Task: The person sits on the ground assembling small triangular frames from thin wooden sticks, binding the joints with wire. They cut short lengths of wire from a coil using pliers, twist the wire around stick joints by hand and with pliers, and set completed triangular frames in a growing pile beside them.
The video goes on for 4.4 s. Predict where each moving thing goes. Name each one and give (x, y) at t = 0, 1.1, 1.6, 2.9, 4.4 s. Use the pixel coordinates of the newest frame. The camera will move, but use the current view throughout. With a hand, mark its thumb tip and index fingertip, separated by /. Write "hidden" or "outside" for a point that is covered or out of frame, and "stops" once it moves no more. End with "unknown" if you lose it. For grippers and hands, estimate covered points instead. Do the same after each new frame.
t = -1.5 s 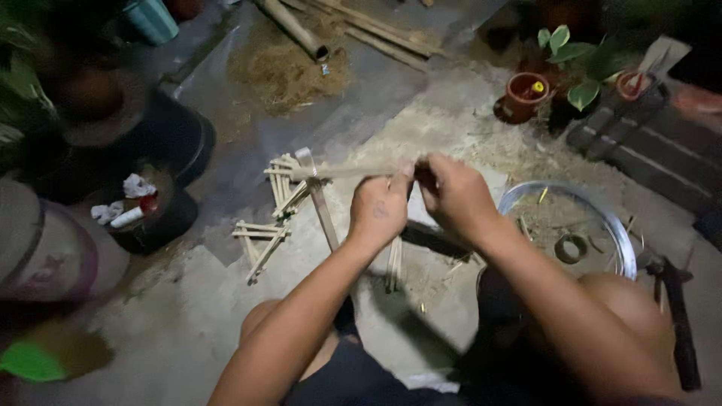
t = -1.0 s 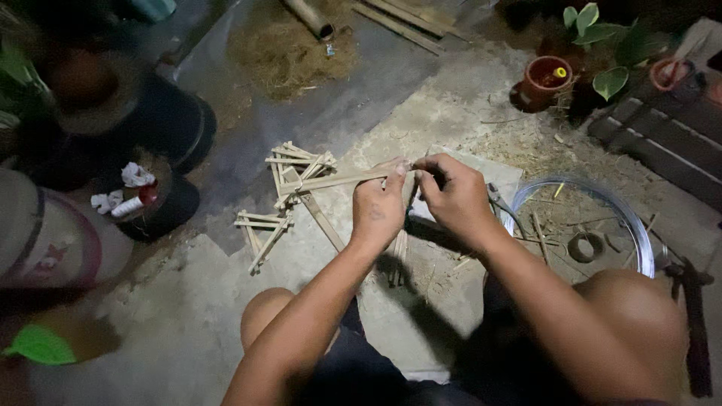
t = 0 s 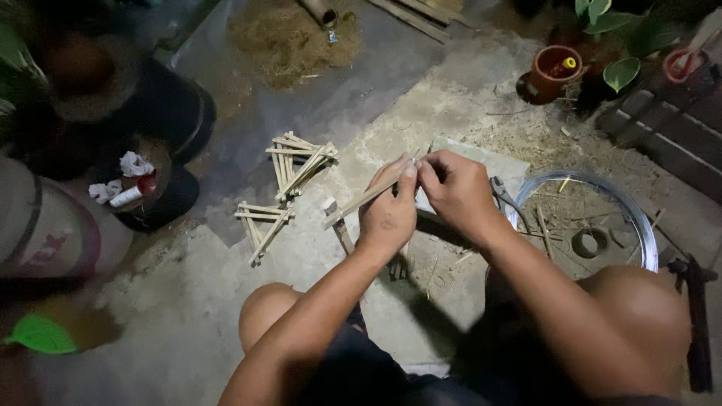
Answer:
triangular wooden stick frame: (363, 198) (384, 218) (377, 206) (342, 190) (367, 215)
orange and black wire cutters: hidden hidden hidden (470, 196) (404, 200)
left hand: (410, 170)/(407, 158) (420, 182)/(421, 155) (418, 177)/(417, 153) (402, 174)/(403, 160) (386, 167)/(377, 136)
right hand: (421, 166)/(424, 164) (437, 170)/(434, 177) (428, 173)/(433, 163) (470, 204)/(487, 192) (395, 228)/(395, 212)

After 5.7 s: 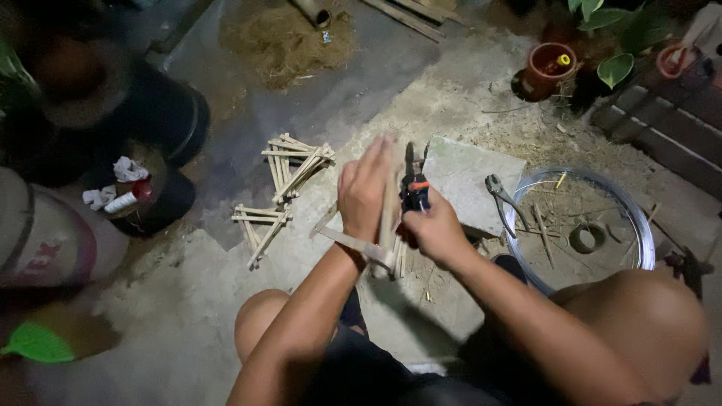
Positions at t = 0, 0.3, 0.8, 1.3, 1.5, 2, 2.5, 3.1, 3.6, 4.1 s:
triangular wooden stick frame: (387, 220) (313, 172) (335, 172) (333, 175) (321, 164) (324, 153) (326, 155) stops
orange and black wire cutters: (415, 187) (458, 190) (450, 188) stops
gray metal pliers: (500, 197) (500, 197) (502, 193) (506, 189) (515, 154) (431, 166) (409, 179) stops
left hand: (387, 169)/(385, 135) (379, 162)/(385, 158) (393, 166)/(406, 179) (393, 173)/(396, 167) (387, 167)/(390, 165) (381, 160)/(381, 159) (381, 159)/(380, 151) stops
right hand: (403, 211)/(404, 193) (437, 201)/(462, 193) (485, 219)/(509, 201) (482, 203)/(497, 203) (484, 146)/(489, 154) (452, 204)/(444, 145) (433, 206)/(422, 159) (435, 208)/(424, 162) (437, 204)/(425, 161) (440, 194)/(429, 161)

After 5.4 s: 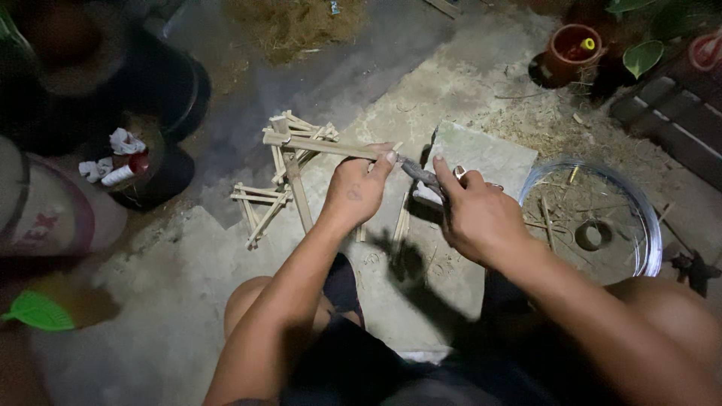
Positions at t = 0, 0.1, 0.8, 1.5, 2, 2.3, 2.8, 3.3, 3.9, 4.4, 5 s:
gray metal pliers: (424, 177) (424, 179) (421, 186) (430, 184) (422, 182) (422, 182) (421, 180) (422, 181) (432, 197) (426, 184) (420, 185)
left hand: (389, 157)/(391, 146) (389, 157)/(392, 146) (388, 162)/(389, 151) (393, 162)/(394, 153) (389, 161)/(389, 153) (389, 161)/(389, 154) (391, 161)/(390, 156) (387, 162)/(385, 150) (395, 163)/(397, 152) (389, 163)/(392, 172) (391, 164)/(390, 165)
right hand: (449, 213)/(439, 159) (451, 213)/(438, 161) (436, 213)/(434, 207) (447, 222)/(440, 173) (452, 208)/(436, 162) (453, 212)/(437, 159) (451, 206)/(435, 159) (445, 212)/(447, 196) (438, 213)/(425, 224) (460, 219)/(442, 168) (446, 216)/(435, 182)

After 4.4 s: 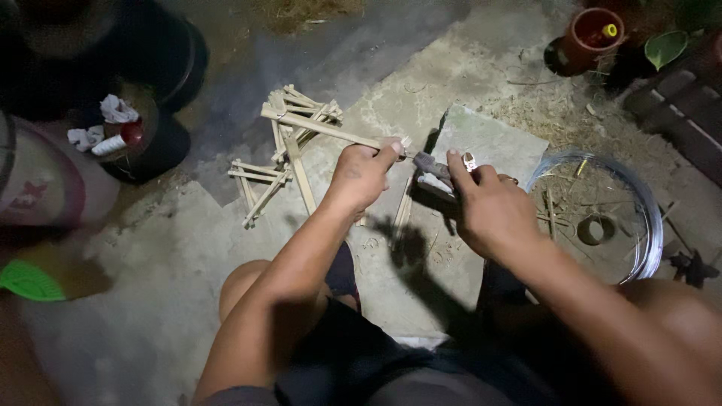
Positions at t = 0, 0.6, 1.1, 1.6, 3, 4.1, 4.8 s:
triangular wooden stick frame: (327, 131) (334, 128) (338, 130) (334, 125) (305, 124) (313, 154) (336, 182)
orange and black wire cutters: (472, 167) (472, 167) (472, 167) (472, 167) (472, 167) (467, 177) (413, 168)
gray metal pliers: (438, 170) (430, 171) (442, 186) (438, 171) (505, 138) (502, 169) (502, 169)
left hand: (399, 146)/(402, 156) (402, 147)/(400, 149) (403, 152)/(404, 143) (402, 151)/(404, 149) (386, 130)/(389, 123) (382, 122)/(389, 115) (393, 131)/(392, 104)
right hand: (471, 209)/(455, 154) (455, 205)/(446, 168) (447, 204)/(441, 211) (473, 196)/(452, 151) (498, 159)/(506, 166) (449, 176)/(460, 176) (406, 199)/(405, 158)

